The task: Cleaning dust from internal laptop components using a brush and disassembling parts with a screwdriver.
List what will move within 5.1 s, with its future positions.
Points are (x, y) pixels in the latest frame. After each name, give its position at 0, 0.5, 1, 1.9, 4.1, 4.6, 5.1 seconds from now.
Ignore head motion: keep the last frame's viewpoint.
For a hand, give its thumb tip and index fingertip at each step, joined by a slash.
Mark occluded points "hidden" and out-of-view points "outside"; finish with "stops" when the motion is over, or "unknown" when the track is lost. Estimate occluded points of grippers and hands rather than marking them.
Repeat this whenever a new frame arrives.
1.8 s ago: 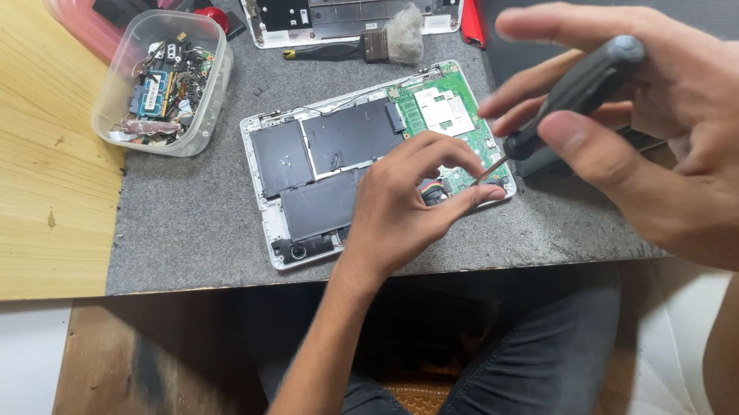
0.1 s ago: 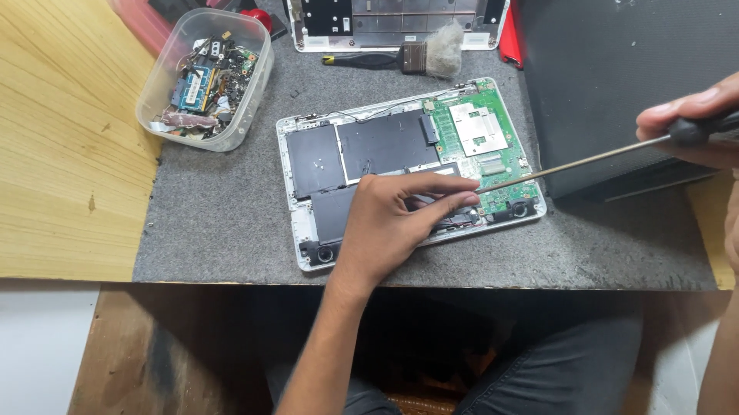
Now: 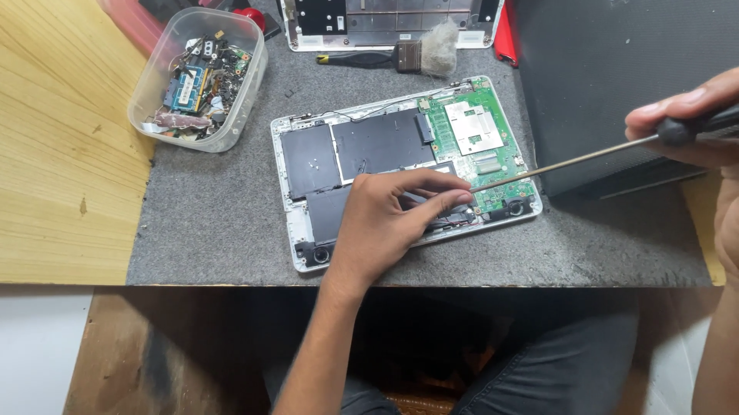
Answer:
long black-handled screwdriver: (649, 139) (626, 129) (622, 132) (603, 185) hidden hidden (687, 268)
flat black laptop battery: (342, 209) (342, 209) (342, 209) (342, 209) (342, 209) (342, 209) (361, 204)
tiny metal screw: hidden (433, 171) (396, 169) hidden (210, 223) stops
left hand: (470, 200)/(471, 190) (432, 171)/(429, 169) (391, 164)/(398, 166) (423, 180)/(418, 172) (200, 240)/(180, 207) (222, 224)/(214, 202) (400, 241)/(409, 174)
right hand: (731, 108)/(674, 111) (738, 80)/(675, 92) outside/(705, 85) (713, 173)/(647, 190) unknown

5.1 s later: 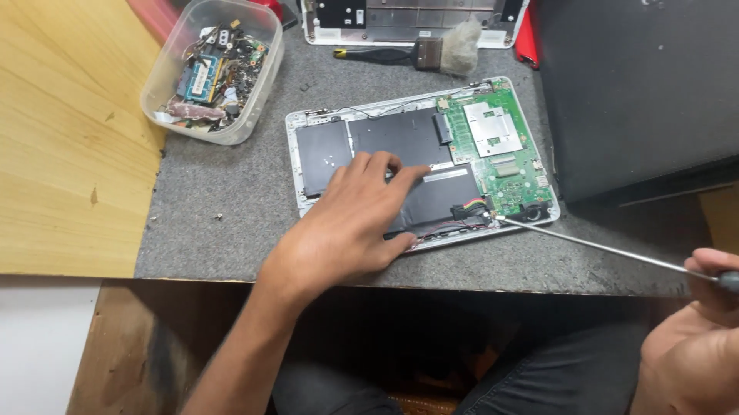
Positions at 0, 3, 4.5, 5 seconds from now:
long black-handled screwdriver: (702, 276) (684, 296) (720, 302) outside
flat black laptop battery: (381, 201) outside (393, 14) (393, 14)
left hand: (412, 240)/(423, 172) outside (416, 7)/outside (458, 127)/(454, 78)
right hand: outside/(707, 266) outside outside outside

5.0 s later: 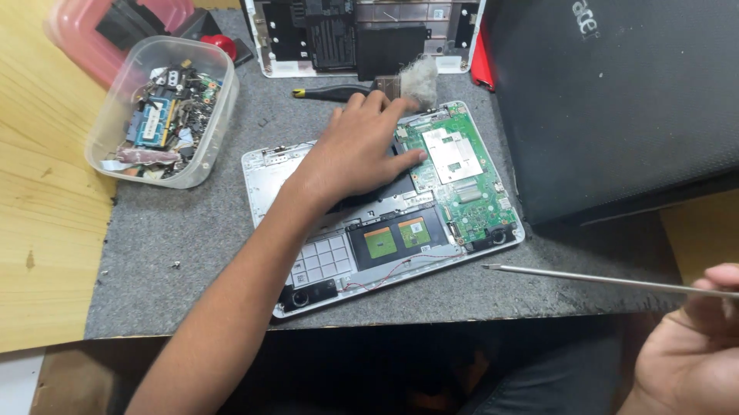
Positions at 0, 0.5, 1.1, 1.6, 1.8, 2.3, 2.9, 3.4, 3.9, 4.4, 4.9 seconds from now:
long black-handled screwdriver: (716, 293) (720, 264) (689, 265) (656, 247) (644, 247) (666, 247) (640, 240) (641, 226) (649, 238) (651, 227) (637, 220)
opened white laptop with green motherboard: (383, 210) (361, 200) stops
left hand: (424, 157)/(417, 108) (424, 174)/(428, 126) (483, 244)/(479, 237) (465, 225)/(472, 218) (461, 223)/(471, 215) (456, 264)/(479, 191) (455, 264)/(475, 193) (454, 262)/(474, 193) (454, 266)/(475, 193) (452, 277)/(476, 178) (452, 277)/(476, 177)
right hand: outside outside outside/(715, 251) outside outside/(738, 249) outside/(647, 246) outside/(724, 204) (732, 181)/(710, 191) (728, 187)/(635, 240) (736, 188)/(646, 222) (712, 178)/(636, 218)

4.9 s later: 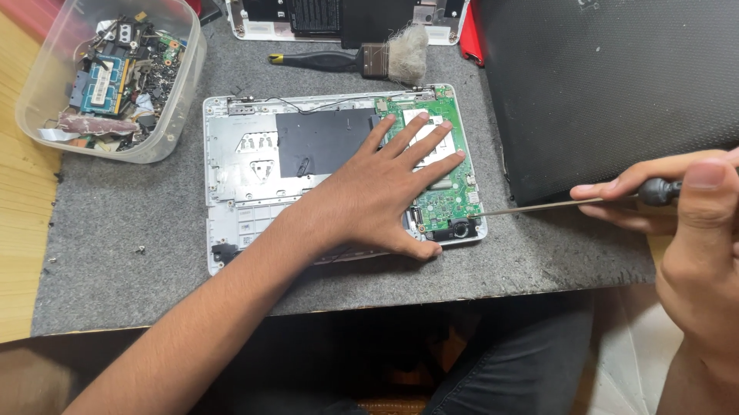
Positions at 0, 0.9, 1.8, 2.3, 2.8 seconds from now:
long black-handled screwdriver: (630, 197) (608, 144) (613, 165) (596, 158) (605, 142)
left hand: (440, 257)/(465, 154) (538, 181)/(542, 199) (529, 196)/(537, 197) (520, 198)/(530, 198) (522, 199)/(535, 195)
right hand: (712, 154)/(627, 195) (619, 115)/(668, 92) outside unknown

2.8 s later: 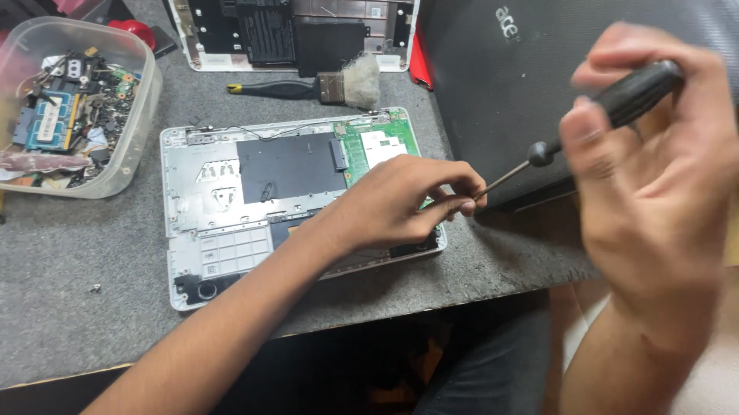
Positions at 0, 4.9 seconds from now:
left hand: (470, 213)/(480, 209) (458, 177)/(448, 170)

